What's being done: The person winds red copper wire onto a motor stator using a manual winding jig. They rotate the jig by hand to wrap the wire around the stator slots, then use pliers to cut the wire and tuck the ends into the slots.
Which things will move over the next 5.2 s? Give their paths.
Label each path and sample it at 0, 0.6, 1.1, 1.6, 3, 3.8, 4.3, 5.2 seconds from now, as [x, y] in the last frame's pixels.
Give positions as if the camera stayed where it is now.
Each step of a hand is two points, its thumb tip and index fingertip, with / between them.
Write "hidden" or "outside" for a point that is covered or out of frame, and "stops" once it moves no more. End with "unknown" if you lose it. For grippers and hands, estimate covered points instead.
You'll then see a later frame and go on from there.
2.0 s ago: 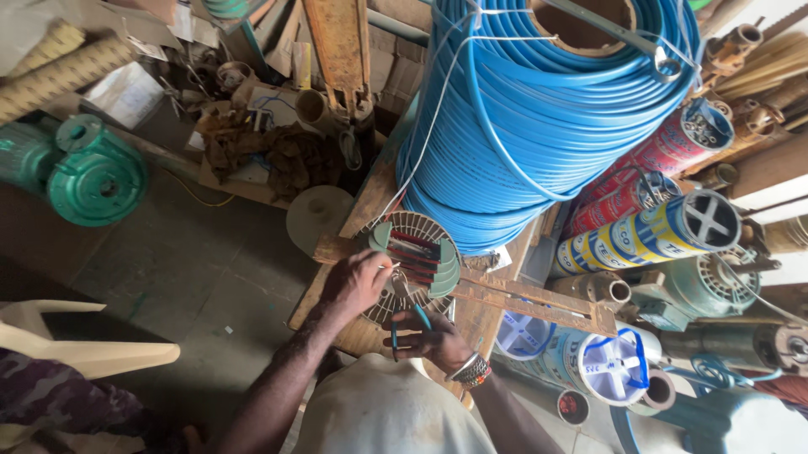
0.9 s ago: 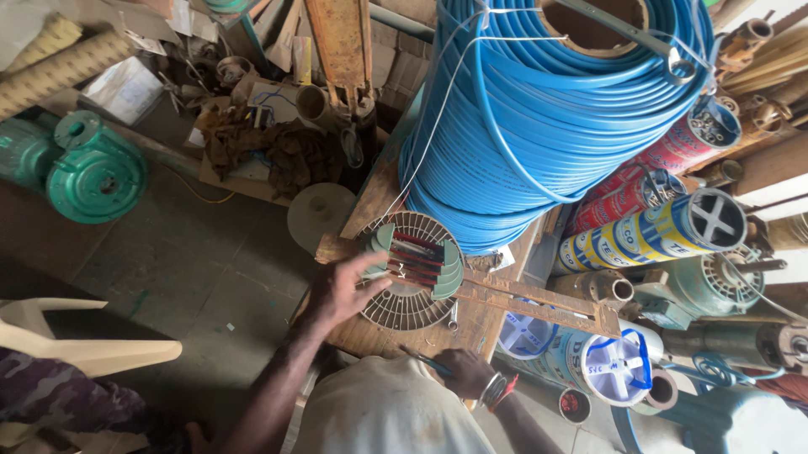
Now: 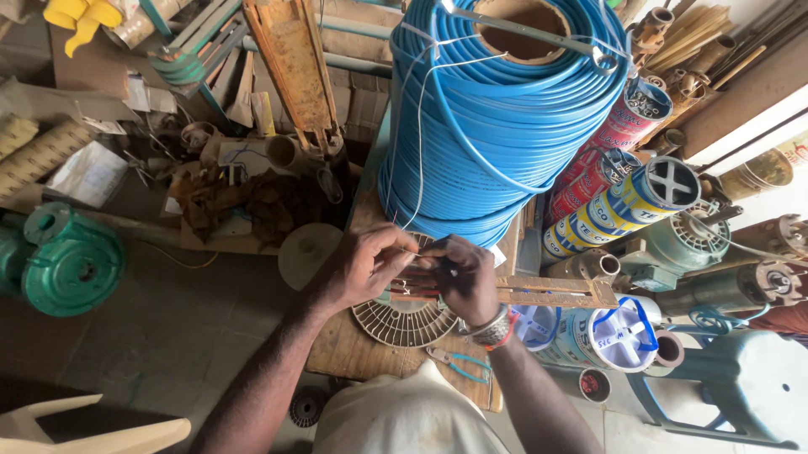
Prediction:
wooden winding jig with red wire coils: [436, 286] [437, 281] [436, 278] [438, 276] [425, 266] [418, 272] stops
left hand: [413, 253]/[416, 244] [399, 265]/[401, 269] [400, 271]/[411, 275] [406, 270]/[416, 273] [424, 277]/[425, 274] [421, 279]/[415, 271] [417, 279]/[411, 276] [414, 284]/[404, 285]
right hand: [422, 257]/[423, 253] [438, 288]/[434, 277] [428, 291]/[423, 279] [428, 291]/[426, 278] [435, 273]/[427, 260] [424, 269]/[422, 257] [422, 285]/[411, 265] [429, 266]/[428, 265]

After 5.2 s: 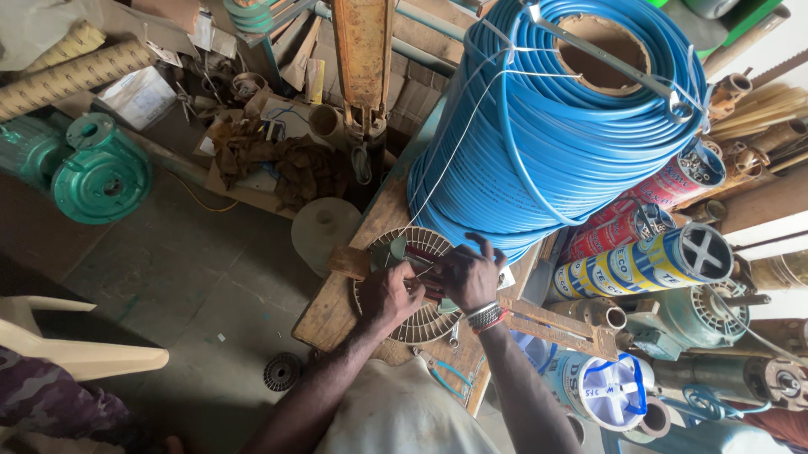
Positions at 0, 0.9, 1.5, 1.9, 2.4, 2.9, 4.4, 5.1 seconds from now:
wooden winding jig with red wire coils: [428, 274] [431, 272] [429, 282] [430, 278] [444, 281] [448, 287] stops
blue-handled pliers: [442, 372] [442, 372] [442, 372] [442, 372] [442, 372] [436, 379] [416, 373] [441, 376]
white tying string: [452, 154] [454, 150] [452, 150] [453, 150] [451, 146] [446, 139] stops
left hand: [420, 282]/[411, 280] [421, 271]/[420, 272] [423, 286]/[417, 270] [419, 278]/[415, 272] [413, 282]/[415, 267] [412, 266]/[423, 273] [397, 201]/[397, 163] [405, 276]/[395, 254]
right hand: [440, 268]/[439, 267] [433, 271]/[434, 260] [426, 284]/[426, 270] [435, 270]/[429, 263] [457, 319]/[456, 313] [440, 403]/[428, 367] [426, 385]/[419, 373] [464, 309]/[476, 281]

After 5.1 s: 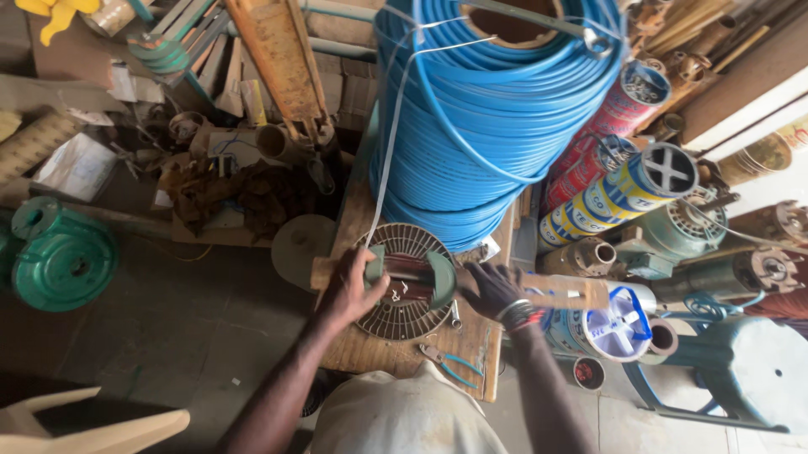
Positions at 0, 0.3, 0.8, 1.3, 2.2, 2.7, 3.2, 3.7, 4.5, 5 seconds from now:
wooden winding jig with red wire coils: [433, 277] [432, 286] [428, 257] [432, 258] [436, 240] [435, 244] [414, 250] [414, 241] [420, 272] [406, 255]
white tying string: [395, 126] [397, 138] [397, 133] [400, 130] [395, 122] [396, 118] [410, 131] [410, 137] [420, 136] [412, 142]
left hand: [390, 276]/[374, 257] [382, 291]/[368, 278] [379, 275]/[362, 254] [378, 283]/[367, 264] [386, 258]/[377, 245] [384, 261]/[372, 253] [356, 278]/[345, 278] [322, 255]/[311, 241] [354, 281]/[340, 272] [328, 261]/[325, 250]
right hand: [457, 289]/[462, 259] [472, 303]/[472, 273] [467, 277]/[470, 238] [461, 270]/[464, 240] [478, 240]/[497, 212] [471, 246]/[469, 243] [443, 253]/[448, 231] [448, 249]/[451, 237] [437, 299]/[440, 292] [410, 287]/[416, 280]

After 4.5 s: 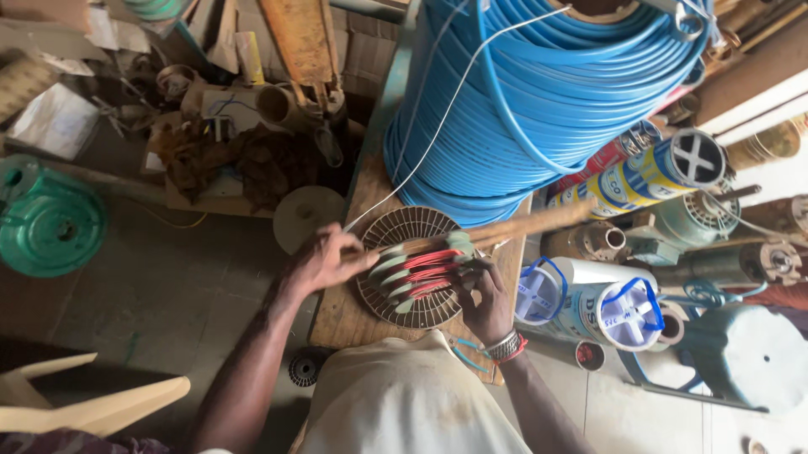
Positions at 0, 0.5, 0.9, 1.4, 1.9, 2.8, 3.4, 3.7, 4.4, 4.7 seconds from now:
wooden winding jig with red wire coils: [444, 259] [428, 239] [427, 232] [433, 217] [437, 221] [428, 247] [424, 249] [430, 247] [420, 243] [418, 244]
white tying string: [448, 111] [436, 116] [436, 103] [450, 96] [453, 89] stops
left hand: [371, 263]/[357, 253] [343, 241]/[339, 229] [339, 227]/[338, 205] [394, 197]/[382, 180] [399, 200]/[392, 173] [408, 207]/[409, 169] [409, 202]/[407, 169] [394, 184]/[387, 161] [397, 201]/[387, 171] [394, 200]/[390, 175]
right hand: [458, 286]/[463, 280] [428, 271]/[435, 265] [425, 268]/[438, 251] [432, 246]/[441, 224] [491, 245]/[513, 218] [463, 324]/[474, 324] [464, 331]/[477, 321] [465, 326]/[480, 319] [452, 311]/[465, 307] [454, 325]/[463, 318]

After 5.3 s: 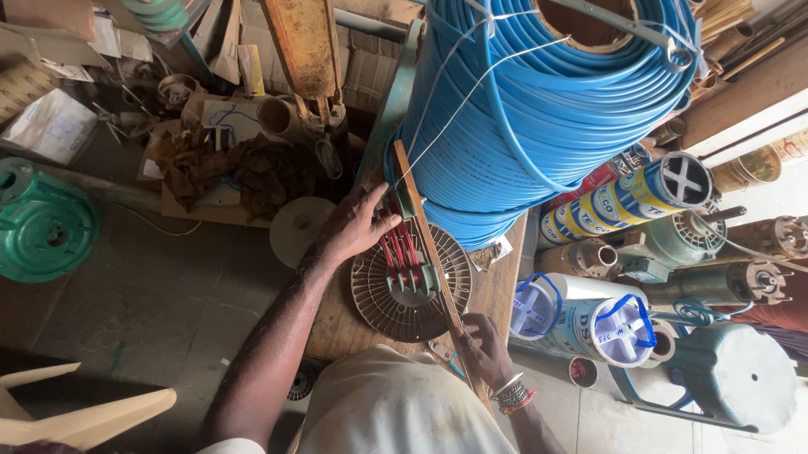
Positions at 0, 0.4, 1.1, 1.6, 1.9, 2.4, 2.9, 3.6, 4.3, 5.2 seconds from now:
wooden winding jig with red wire coils: [418, 264] [415, 260] [425, 270] [425, 270] [419, 256] [407, 259] [400, 243] [400, 248] [404, 253] [387, 224]
white tying string: [454, 113] [449, 122] [456, 124] [453, 138] [457, 128] [465, 126] [442, 122] [472, 141] [467, 132] [472, 130]
left hand: [398, 215]/[383, 179] [351, 175]/[349, 128] [434, 283]/[439, 268] [378, 247]/[373, 253] [382, 254]/[373, 264] [370, 193]/[365, 199] [372, 233]/[372, 230] [387, 251]/[375, 257] [379, 237]/[374, 246] [388, 229]/[389, 235]
right hand: [457, 331]/[464, 317] [433, 284]/[439, 259] [470, 271]/[468, 272] [440, 298]/[436, 289] [417, 303]/[418, 294] [424, 298]/[439, 255] [418, 312]/[441, 264] [415, 313]/[444, 266] [411, 299]/[450, 266] [412, 253]/[411, 248]

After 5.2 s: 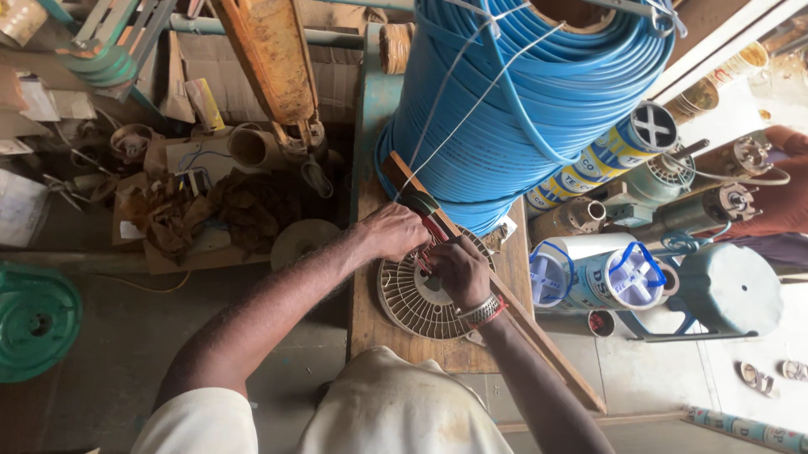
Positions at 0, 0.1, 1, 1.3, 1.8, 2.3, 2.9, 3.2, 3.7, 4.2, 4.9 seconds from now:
wooden winding jig with red wire coils: [437, 235] [436, 232] [429, 231] [413, 242] [412, 254] [415, 257] [426, 274] [428, 273] [427, 272] [424, 272] [437, 277]
white tying string: [461, 122] [460, 124] [470, 116] [460, 128] [457, 130] [461, 122] [443, 130] [439, 128] [441, 117] [435, 119] [444, 137]
left hand: [400, 235]/[403, 240] [401, 235]/[405, 241] [407, 252]/[416, 245] [398, 266]/[397, 263] [386, 272]/[383, 270] [384, 272]/[390, 271] [382, 279]/[382, 276] [387, 271]/[378, 270] [383, 275]/[373, 273] [380, 271]/[369, 272] [393, 277]/[388, 277]
right hand: [434, 253]/[433, 249] [422, 262]/[417, 255] [433, 262]/[428, 253] [415, 267]/[412, 265] [425, 272]/[422, 263] [425, 293]/[419, 290] [373, 306]/[390, 276] [384, 284]/[387, 270] [383, 282]/[392, 270] [389, 277]/[388, 266] [395, 295]/[389, 295]

